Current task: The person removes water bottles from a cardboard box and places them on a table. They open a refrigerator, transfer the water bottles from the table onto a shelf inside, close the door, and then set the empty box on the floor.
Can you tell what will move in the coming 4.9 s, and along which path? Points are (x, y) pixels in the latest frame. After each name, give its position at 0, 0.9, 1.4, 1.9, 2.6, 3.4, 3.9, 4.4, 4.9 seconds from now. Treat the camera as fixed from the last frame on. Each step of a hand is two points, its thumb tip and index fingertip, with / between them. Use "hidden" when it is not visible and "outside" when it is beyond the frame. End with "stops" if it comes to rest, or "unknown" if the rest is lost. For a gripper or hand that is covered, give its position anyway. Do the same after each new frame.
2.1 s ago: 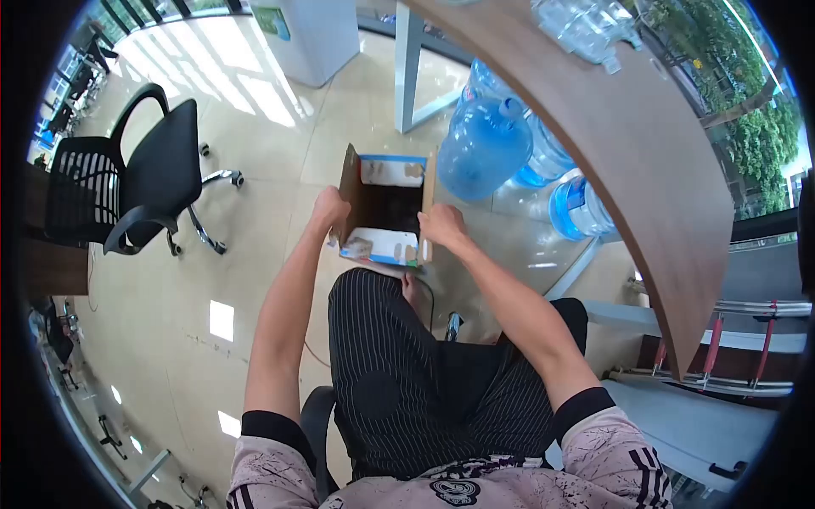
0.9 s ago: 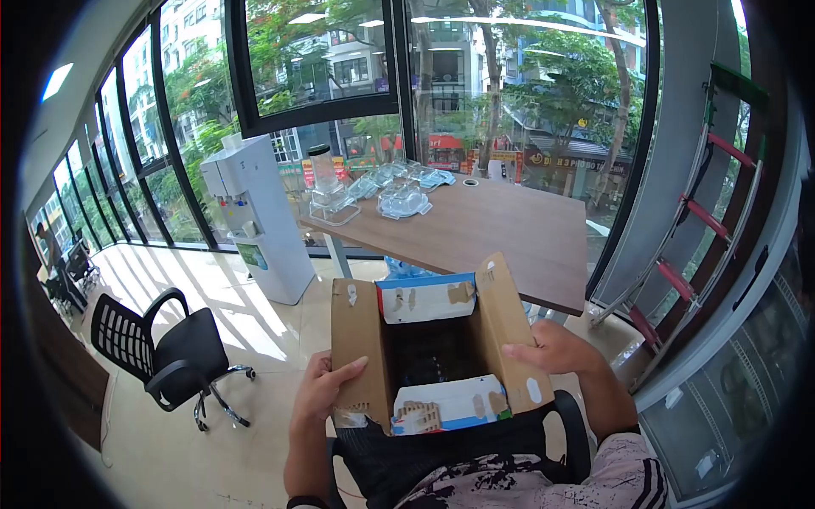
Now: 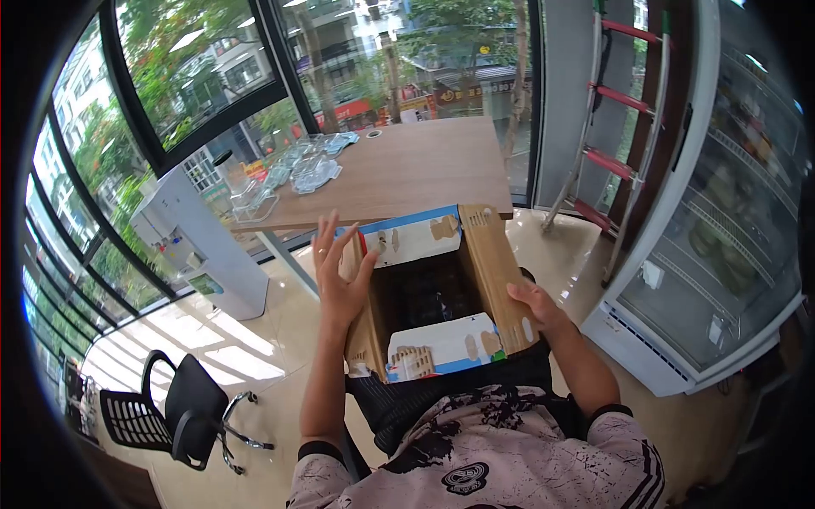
open cardboard box: (436, 295) (460, 289) (418, 302) (380, 327) (350, 346) (380, 302) (427, 297) (458, 287) (469, 295)
left hand: (367, 251)/(345, 224) (385, 216)/(403, 223) (347, 243)/(365, 244) (313, 291)/(309, 287) (295, 355)/(265, 319) (298, 266)/(295, 241) (369, 235)/(379, 235) (421, 215)/(425, 226) (425, 216)/(432, 223)
right hand: (508, 287)/(494, 285) (481, 234)/(514, 173) (429, 221)/(421, 204) (358, 232)/(352, 228) (316, 245)/(303, 268) (392, 214)/(380, 203) (439, 226)/(439, 206) (473, 349)/(477, 330) (479, 389)/(462, 365)

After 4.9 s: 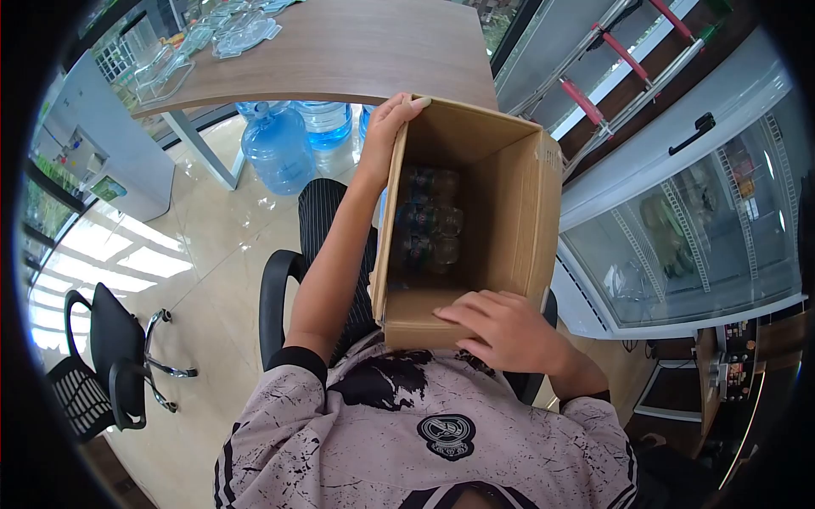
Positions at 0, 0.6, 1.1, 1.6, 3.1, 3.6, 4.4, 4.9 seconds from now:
open cardboard box: (466, 223) (411, 248) (357, 298) (336, 304) (463, 275) (442, 241) (357, 249) (319, 295)
small water bottle with blue cap: hidden hidden hidden hidden (534, 90) (467, 63) (380, 26) (361, 19)
left hand: (415, 101)/(421, 113) (306, 168)/(319, 161) (230, 264)/(233, 245) (209, 290)/(210, 271) (391, 165)/(401, 156) (387, 152)/(397, 139) (226, 255)/(239, 219) (195, 347)/(194, 305)
right hand: (465, 340)/(447, 311) (456, 346)/(438, 331) (349, 280)/(344, 263) (313, 288)/(289, 285) (532, 81)/(542, 68) (460, 61)/(477, 50) (369, 60)/(386, 43) (350, 53)/(367, 38)

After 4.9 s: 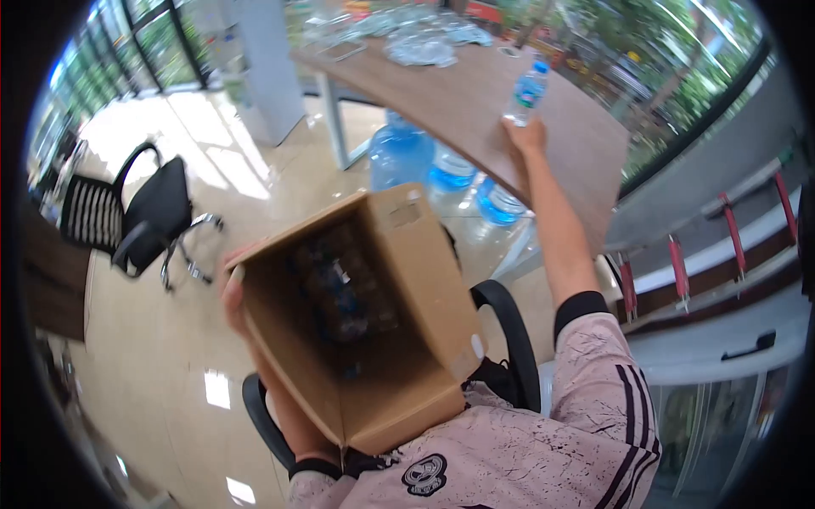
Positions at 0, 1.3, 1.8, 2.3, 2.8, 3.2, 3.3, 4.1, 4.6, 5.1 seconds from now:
open cardboard box: (357, 318) (474, 358) (495, 381) (504, 367) (454, 361) (426, 356) (423, 355) (388, 323) (400, 297) (450, 302)
small water bottle with blue cap: hidden hidden hidden hidden (538, 343) (600, 178) (588, 175) (556, 127) (552, 112) (552, 112)
left hand: (228, 284)/(250, 253) (470, 215)/(481, 221) (546, 260)/(547, 264) (543, 244)/(542, 247) (429, 213)/(440, 216) (353, 232)/(369, 226) (335, 234)/(353, 227) (261, 241)/(286, 228) (290, 208)/(317, 198) (388, 186)/(409, 183)
right hand: (504, 120)/(525, 114) (439, 331)/(455, 312) (450, 365)/(453, 343) (464, 382)/(456, 354) (550, 365)/(562, 287) (601, 178)/(618, 154) (581, 174)/(600, 152) (535, 149)/(557, 142) (530, 138)/(556, 129) (539, 149)/(566, 144)

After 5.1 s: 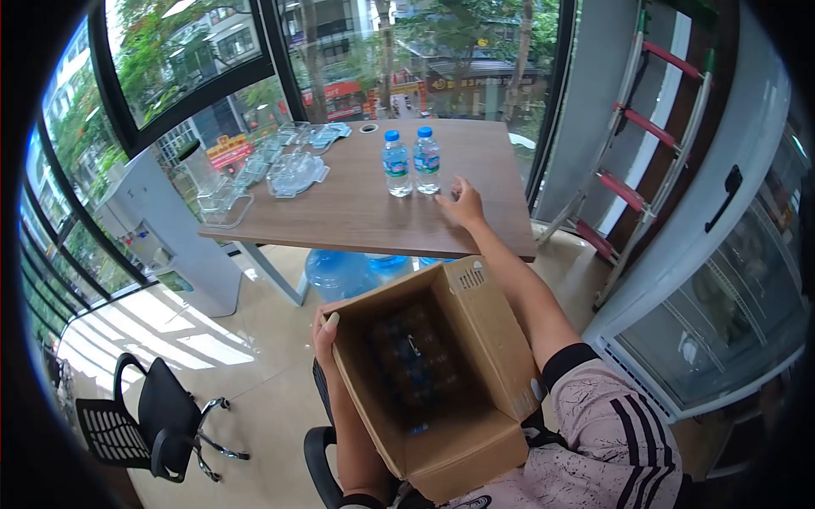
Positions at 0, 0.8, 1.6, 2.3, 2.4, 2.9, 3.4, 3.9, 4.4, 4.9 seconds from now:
open cardboard box: (430, 375) (458, 369) (397, 394) (373, 419) (376, 419) (414, 399) (484, 393) (531, 401) (503, 409) (448, 388)
left hand: (327, 321)/(343, 307) (379, 300)/(390, 287) (278, 370)/(291, 350) (257, 421)/(262, 400) (256, 418)/(264, 397) (298, 358)/(307, 341) (405, 304)/(415, 296) (501, 296)/(517, 287) (452, 312)/(459, 305) (349, 316)/(357, 312)
right hand: (436, 199)/(457, 177) (442, 203)/(455, 187) (423, 190)/(440, 170) (429, 196)/(450, 175) (431, 196)/(452, 174) (454, 209)/(469, 198) (582, 239)/(582, 238) (487, 369)/(494, 359) (446, 313)/(447, 303) (385, 354)/(383, 345)

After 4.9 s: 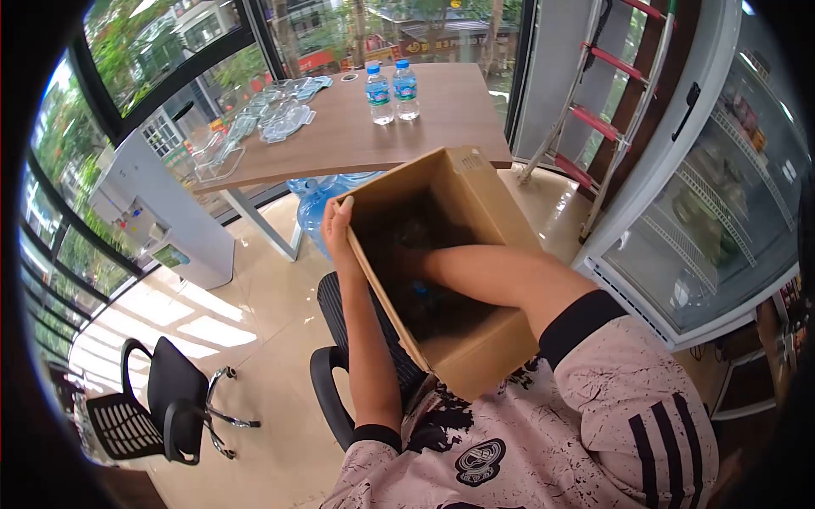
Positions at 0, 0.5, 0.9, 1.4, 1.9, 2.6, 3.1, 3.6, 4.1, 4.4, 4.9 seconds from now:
open cardboard box: (443, 267) (407, 304) (401, 308) (406, 299) (422, 271) (443, 233) (413, 268) (383, 325) (377, 319) (391, 303) (420, 265)
small water bottle with blue cap: hidden (355, 294) (383, 146) (446, 106) (444, 103) (431, 87) stops
left hand: (345, 202)/(352, 200) (282, 278)/(291, 267) (276, 303)/(278, 291) (282, 292)/(290, 278) (310, 248)/(321, 233) (352, 211)/(361, 201) (306, 250)/(310, 236) (259, 329)/(262, 314) (259, 337)/(263, 323) (273, 312)/(277, 297) (305, 229)/(317, 224)
right hand: (381, 270)/(378, 263) (374, 291)/(362, 272) (405, 74)/(396, 85) (441, 79)/(452, 77) (436, 130)/(458, 101) (427, 121)/(445, 104) (438, 118)/(458, 103) (301, 289)/(299, 273) unknown

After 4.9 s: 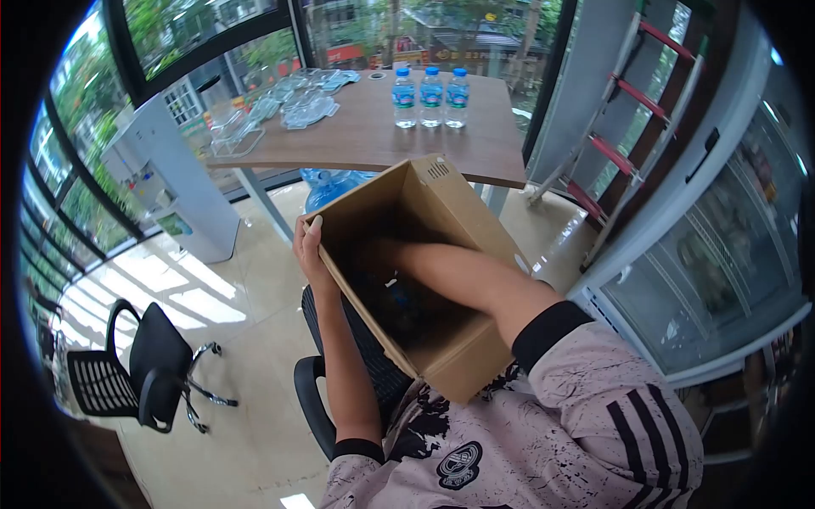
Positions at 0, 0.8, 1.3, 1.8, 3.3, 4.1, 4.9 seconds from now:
open cardboard box: (420, 274) (474, 289) (468, 289) (431, 269) (413, 292) (427, 275) (415, 279)
small water bottle with blue cap: hidden (559, 127) (499, 141) (443, 121) (413, 119) (412, 122) (405, 117)
left hand: (313, 222)/(325, 218) (387, 203)/(396, 198) (380, 232)/(391, 215) (333, 246)/(339, 229) (300, 270)/(307, 249) (338, 223)/(351, 211) (308, 253)/(316, 235)

